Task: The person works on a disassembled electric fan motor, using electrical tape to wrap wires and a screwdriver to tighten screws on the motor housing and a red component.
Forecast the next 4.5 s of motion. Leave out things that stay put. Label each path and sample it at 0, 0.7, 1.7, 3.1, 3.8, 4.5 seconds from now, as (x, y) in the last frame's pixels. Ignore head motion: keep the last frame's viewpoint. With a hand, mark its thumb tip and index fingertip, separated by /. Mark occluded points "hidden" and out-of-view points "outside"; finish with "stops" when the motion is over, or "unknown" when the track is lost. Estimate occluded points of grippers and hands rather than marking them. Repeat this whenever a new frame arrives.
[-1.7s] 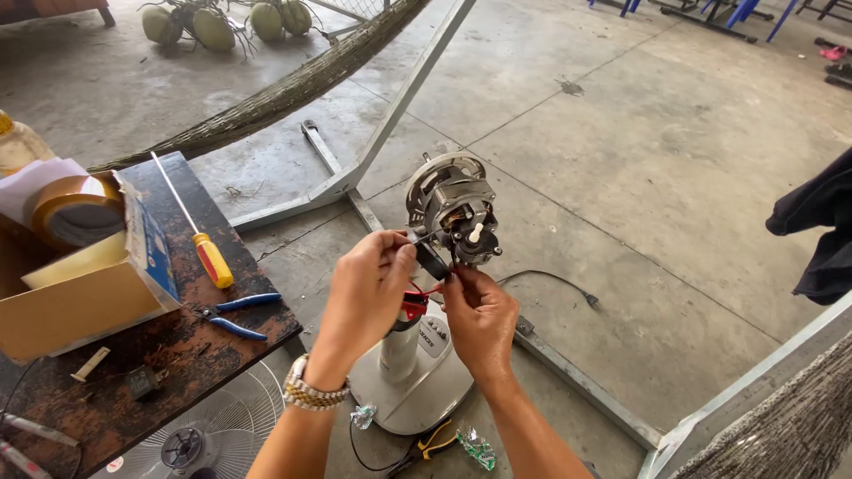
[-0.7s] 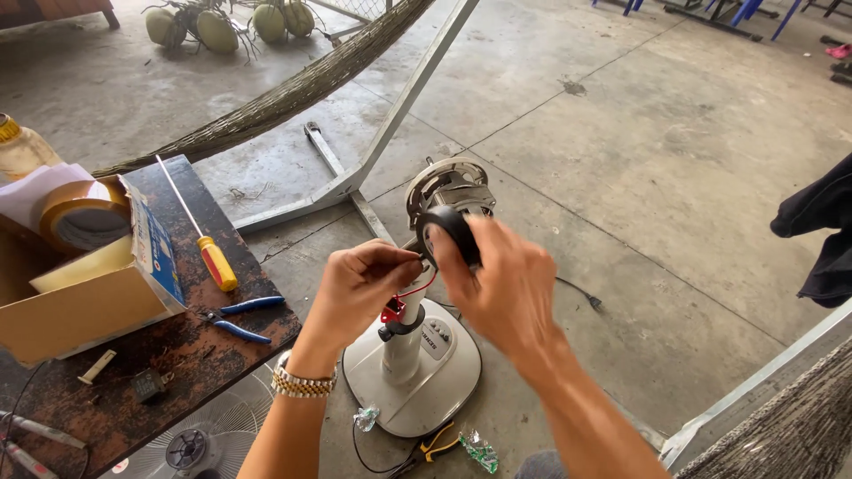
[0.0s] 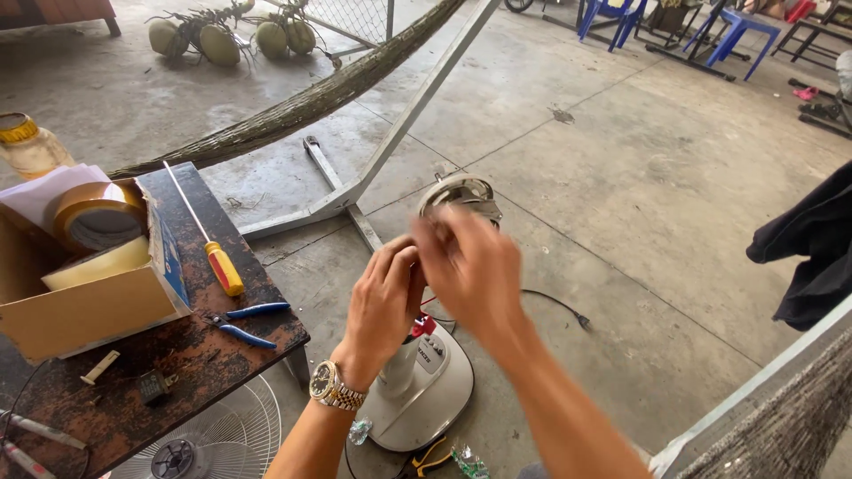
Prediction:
black electrical tape roll: (455, 261) (450, 274) (442, 283) (444, 274) (445, 279) (432, 217)
left hand: (423, 265)/(421, 255) (438, 270)/(439, 253) (421, 261)/(426, 259) (425, 261)/(432, 254) stops
right hand: (408, 226)/(424, 221) (441, 294)/(440, 274) (438, 306)/(454, 278) (451, 293)/(451, 281) (459, 307)/(469, 286) (430, 207)/(462, 219)

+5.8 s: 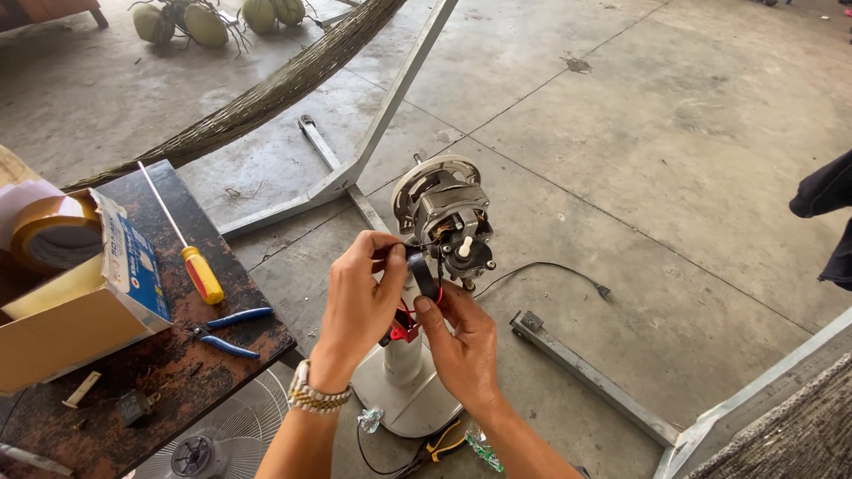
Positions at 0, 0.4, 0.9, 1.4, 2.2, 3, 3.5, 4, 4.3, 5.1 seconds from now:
black electrical tape roll: (422, 275) (422, 277) (420, 274) (419, 273) (433, 294) (385, 240) (423, 261) (431, 269) (436, 274) (441, 284)
left hand: (399, 251)/(403, 247) (416, 260)/(423, 245) (411, 243)/(409, 244) (409, 241)/(401, 257) (426, 251)/(427, 264) (391, 255)/(372, 210) (395, 249)/(392, 233) (420, 262)/(420, 244) (421, 250)/(416, 262) (422, 261)/(409, 272)
right hand: (422, 301)/(417, 303) (416, 304)/(413, 283) (438, 303)/(416, 284) (449, 295)/(427, 290) (427, 321)/(434, 293) (427, 247)/(424, 239) (425, 248)/(429, 238) (431, 254)/(419, 231) (425, 323)/(439, 285) (433, 305)/(437, 276)

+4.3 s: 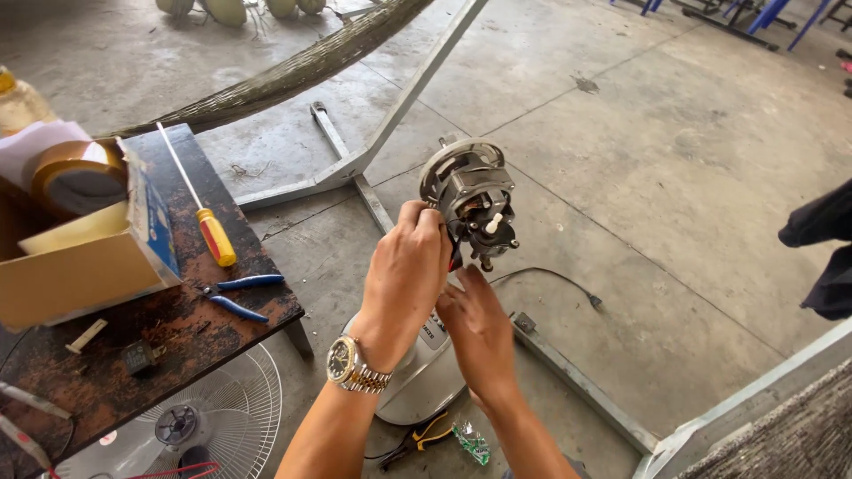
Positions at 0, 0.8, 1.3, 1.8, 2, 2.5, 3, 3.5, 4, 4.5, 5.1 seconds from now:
black electrical tape roll: (454, 253) (455, 263) (450, 269) (457, 267) (459, 263) (449, 274) (435, 269) (436, 274) (431, 279) (461, 436) (526, 384)
left hand: (442, 228)/(435, 239) (439, 241)/(425, 250) (430, 239)/(428, 246) (435, 238)/(435, 252) (438, 241)/(435, 254) (444, 233)/(440, 248) (441, 235)/(436, 258) (435, 244)/(442, 268) (438, 237)/(447, 243) (431, 238)/(452, 236) (436, 232)/(443, 234)
right hand: (441, 297)/(453, 266) (446, 283)/(451, 257) (444, 283)/(449, 266) (460, 285)/(463, 298) (464, 287)/(491, 275) (447, 305)/(446, 316) (433, 286)/(440, 248) (430, 276)/(430, 253) (406, 277)/(432, 270) (452, 464)/(435, 423) (507, 399)/(521, 359)

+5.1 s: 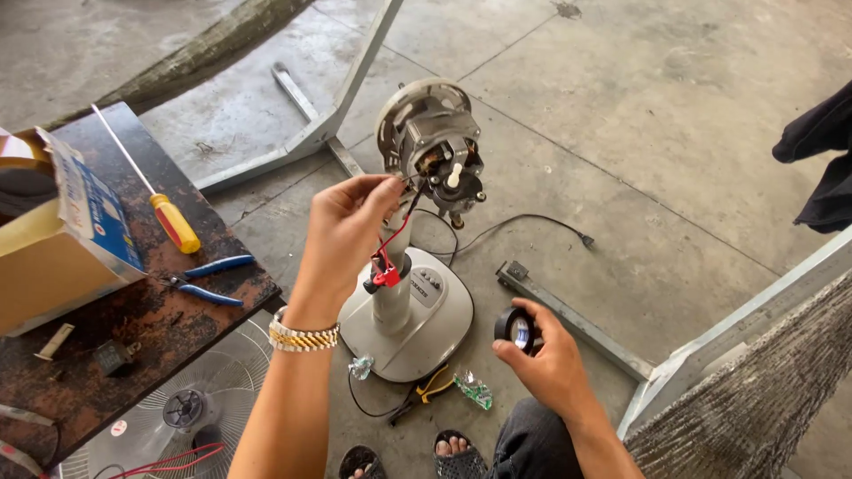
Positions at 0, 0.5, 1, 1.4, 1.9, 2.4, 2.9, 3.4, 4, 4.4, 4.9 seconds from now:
black electrical tape roll: (516, 330) (537, 309) (509, 370) stops
red capacitor with red wires: (385, 271) (385, 271) hidden hidden hidden (397, 264) (406, 263) (472, 242) (525, 199) (527, 143) (519, 142)
left hand: (399, 185)/(408, 186) (408, 190)/(412, 186) (412, 198)/(406, 190) (389, 195)/(397, 188) (392, 201)/(400, 191) (411, 206)/(399, 178) (426, 227)/(416, 191) (396, 207)/(436, 175) (445, 243)/(440, 222) (482, 216)/(467, 213) (475, 216)/(476, 202)
right hand: (499, 347)/(511, 305) (524, 323)/(530, 294) (502, 334)/(514, 310) (439, 299)/(442, 260) (375, 275)/(390, 238) (394, 271)/(399, 268) (397, 275)/(395, 274) (468, 264)/(470, 235) (522, 224)/(528, 200) (511, 187)/(508, 140) (507, 159)/(500, 211)

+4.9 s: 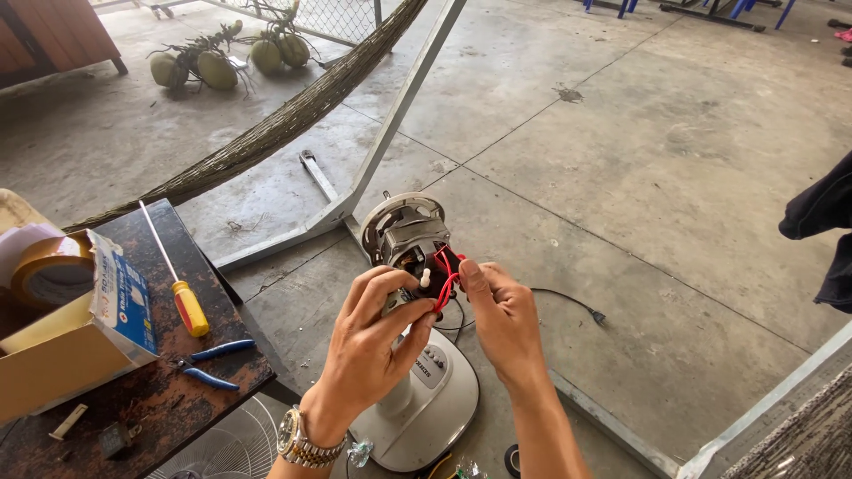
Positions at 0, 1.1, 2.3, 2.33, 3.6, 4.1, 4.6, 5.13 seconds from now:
left hand: (432, 317)/(433, 304) (445, 297)/(428, 259) (415, 271)/(409, 277) (415, 272)/(410, 279) (421, 306)/(412, 304) (420, 307)/(415, 306) (424, 307)/(418, 305) (404, 311)/(401, 290)
right hand: (467, 262)/(465, 307) (473, 285)/(461, 264) (453, 287)/(462, 257) (453, 288)/(463, 257) (456, 284)/(465, 266) (461, 283)/(466, 264) stops

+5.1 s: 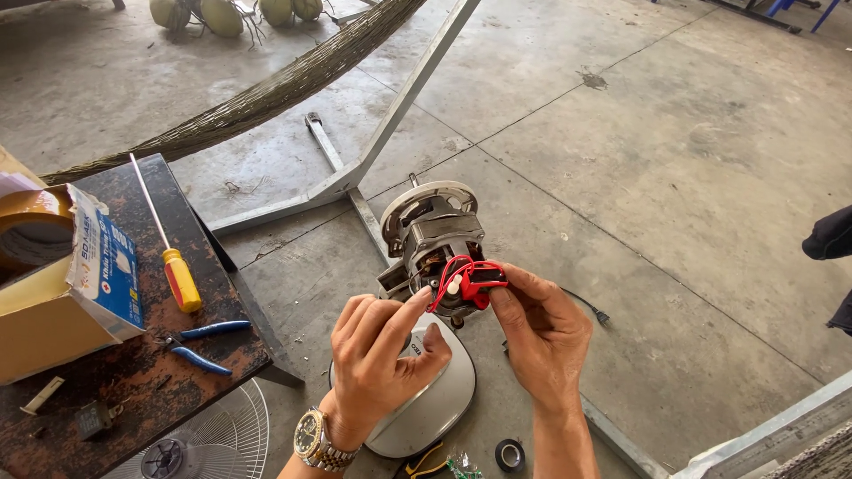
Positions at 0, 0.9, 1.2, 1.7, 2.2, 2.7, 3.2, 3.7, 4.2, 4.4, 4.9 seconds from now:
red capacitor with red wires: (482, 281) (484, 281) (484, 280) (482, 280) (491, 336) (385, 369) (403, 345) (403, 345) (403, 345) hidden hidden
yellow-handled screwdriver: (173, 258) (173, 258) (173, 258) (173, 258) (173, 258) (173, 258) (177, 259) (144, 217) (534, 364) hidden (640, 99)
left hand: (428, 319)/(428, 296) (438, 310)/(446, 301) (437, 310)/(447, 301) (439, 312)/(432, 290) (398, 397)/(387, 399) outside (231, 292)/(178, 259) (115, 274)/(143, 252) unknown
right hand: (496, 292)/(501, 269) (497, 292)/(498, 267) (495, 293)/(497, 268) (501, 295)/(501, 268) (513, 345)/(531, 289) (399, 392)/(398, 347) (406, 407)/(408, 352) (382, 422)/(363, 404) (741, 386)/(657, 206) unknown

